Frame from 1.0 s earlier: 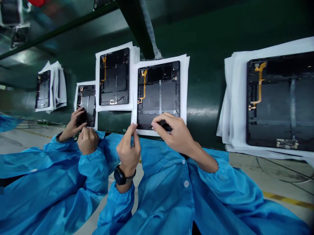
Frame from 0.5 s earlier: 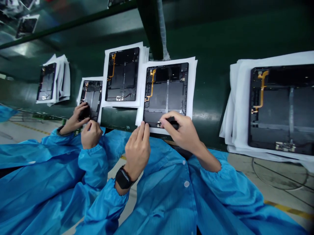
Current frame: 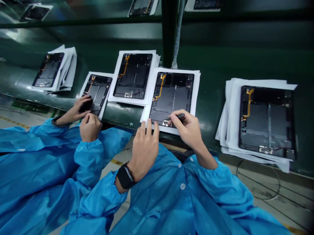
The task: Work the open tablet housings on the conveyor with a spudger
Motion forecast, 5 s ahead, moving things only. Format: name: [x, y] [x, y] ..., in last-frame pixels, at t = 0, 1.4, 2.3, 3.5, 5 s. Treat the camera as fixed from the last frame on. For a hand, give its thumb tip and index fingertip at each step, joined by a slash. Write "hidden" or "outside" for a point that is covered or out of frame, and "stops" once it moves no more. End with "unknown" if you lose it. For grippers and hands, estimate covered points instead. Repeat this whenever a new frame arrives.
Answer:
black spudger: [180, 117] [161, 113] [165, 114] [173, 115] [173, 116]
left hand: [154, 135]/[156, 123] [165, 138]/[166, 122] [155, 132]/[153, 119] [158, 133]/[160, 121] [155, 133]/[162, 120]
right hand: [171, 115]/[170, 119] [154, 114]/[154, 116] [158, 113]/[159, 117] [166, 114]/[165, 119] [166, 115]/[165, 120]

